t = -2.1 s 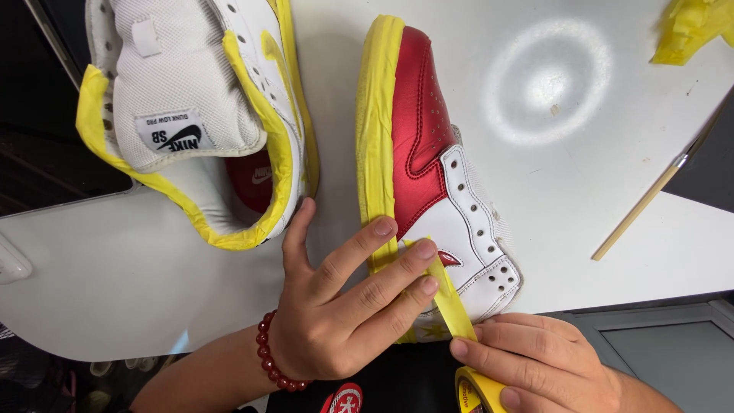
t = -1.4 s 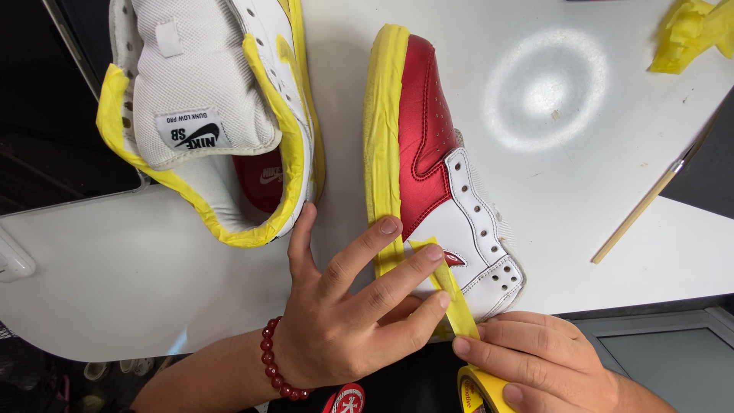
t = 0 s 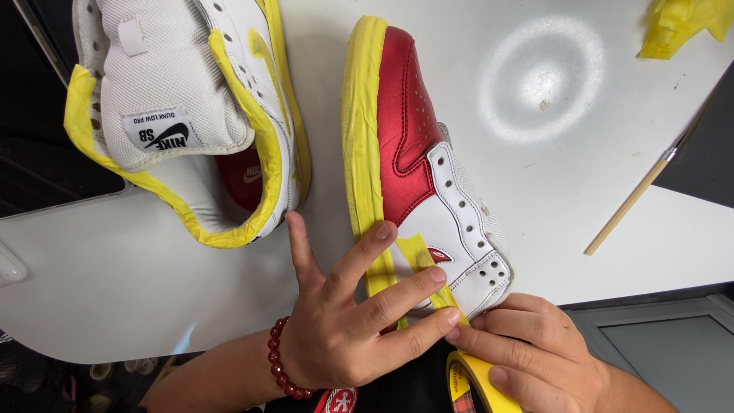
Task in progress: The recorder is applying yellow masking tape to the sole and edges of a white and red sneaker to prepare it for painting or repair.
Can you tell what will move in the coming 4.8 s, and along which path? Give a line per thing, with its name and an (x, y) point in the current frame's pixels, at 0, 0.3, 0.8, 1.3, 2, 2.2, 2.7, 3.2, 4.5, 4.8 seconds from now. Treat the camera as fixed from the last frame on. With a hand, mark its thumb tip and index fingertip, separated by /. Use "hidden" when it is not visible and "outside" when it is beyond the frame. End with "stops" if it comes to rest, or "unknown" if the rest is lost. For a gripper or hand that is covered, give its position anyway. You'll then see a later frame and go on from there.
red and white sneaker: (413, 184) (412, 184) (401, 191) (398, 189) (407, 194) (402, 192) (397, 207) (403, 248) (412, 227) (414, 215)
narrow yellow masking tape roll: (479, 388) (483, 381) (506, 360) (455, 379) (437, 381) (421, 388) (560, 347) (533, 180) (545, 164) (545, 164)
left hand: (437, 324)/(448, 314) (441, 316)/(445, 306) (448, 312)/(454, 308) (445, 311)/(458, 308) (442, 320)/(456, 306) (438, 322)/(459, 304) (438, 325)/(456, 322) (411, 281)/(369, 237) (409, 231)/(324, 98) (388, 236)/(331, 128)
right hand: (480, 370)/(513, 369) (486, 383)/(513, 373) (528, 322)/(496, 313) (461, 319)/(465, 325) (462, 328)/(464, 329) (451, 368)/(453, 364) (650, 410)/(647, 400) (609, 135)/(601, 137) (617, 168)/(692, 128) (484, 304)/(516, 253)

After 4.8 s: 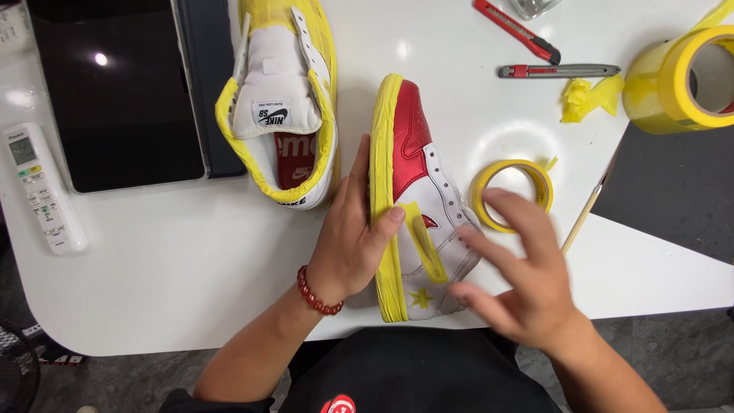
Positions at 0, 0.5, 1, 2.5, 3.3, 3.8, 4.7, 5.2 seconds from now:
red and white sneaker: (417, 201) (416, 177) (420, 180) (418, 184) (422, 181) stops
left hand: (400, 211)/(363, 142) (401, 219)/(376, 155) (404, 232)/(394, 175) (406, 240)/(391, 181) (405, 230)/(393, 179) stops
right hand: (468, 268)/(487, 217) (418, 277)/(418, 225) (430, 306)/(426, 237) (445, 306)/(434, 242) (438, 322)/(420, 263) (443, 320)/(421, 256) (447, 328)/(437, 256) (437, 350)/(433, 296)

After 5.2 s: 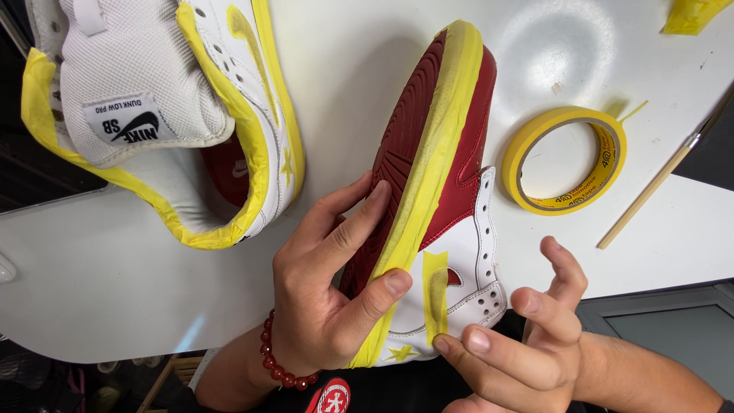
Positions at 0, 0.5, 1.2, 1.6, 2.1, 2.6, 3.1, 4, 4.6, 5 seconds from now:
red and white sneaker: (430, 201) (424, 206) (411, 199) (414, 198) (404, 194) (402, 194) (425, 240) outside stops
narrow yellow masking tape roll: (564, 161) (564, 161) (564, 161) (564, 161) (564, 161) (564, 161) (564, 161) (524, 313) outside outside
left hand: (398, 273)/(373, 188) (400, 272)/(373, 188) (410, 315)/(297, 200) (417, 327)/(301, 239) (407, 321)/(324, 228) (400, 311)/(324, 218) (384, 287)/(329, 188) outside/(526, 400) outside (445, 411)/(448, 407)
right hand: outside/(443, 339) outside/(436, 333) (455, 316)/(501, 310) (447, 310)/(495, 305) (445, 306)/(502, 291) (455, 293)/(514, 263) (606, 225)/(662, 200) (596, 403)/(556, 364) outside outside

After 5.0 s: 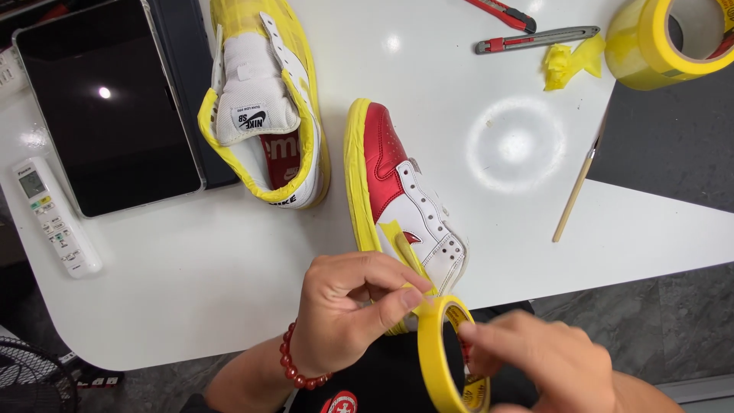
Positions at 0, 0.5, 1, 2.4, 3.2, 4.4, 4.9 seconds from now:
narrow yellow masking tape roll: (453, 358) (463, 383) (485, 365) (506, 355) (490, 328) (527, 329) (528, 324)
left hand: (415, 295)/(417, 294) (434, 351)/(425, 348) (419, 287)/(418, 277) (423, 275)/(425, 254) (418, 222)/(425, 205) (462, 292)/(473, 238) (467, 293)/(486, 221)
right hand: (469, 391)/(471, 321) (449, 378)/(440, 351) (453, 305)/(451, 319) (455, 307)/(452, 313) (440, 250)/(451, 269) (467, 306)/(470, 300) (477, 303)/(473, 298)

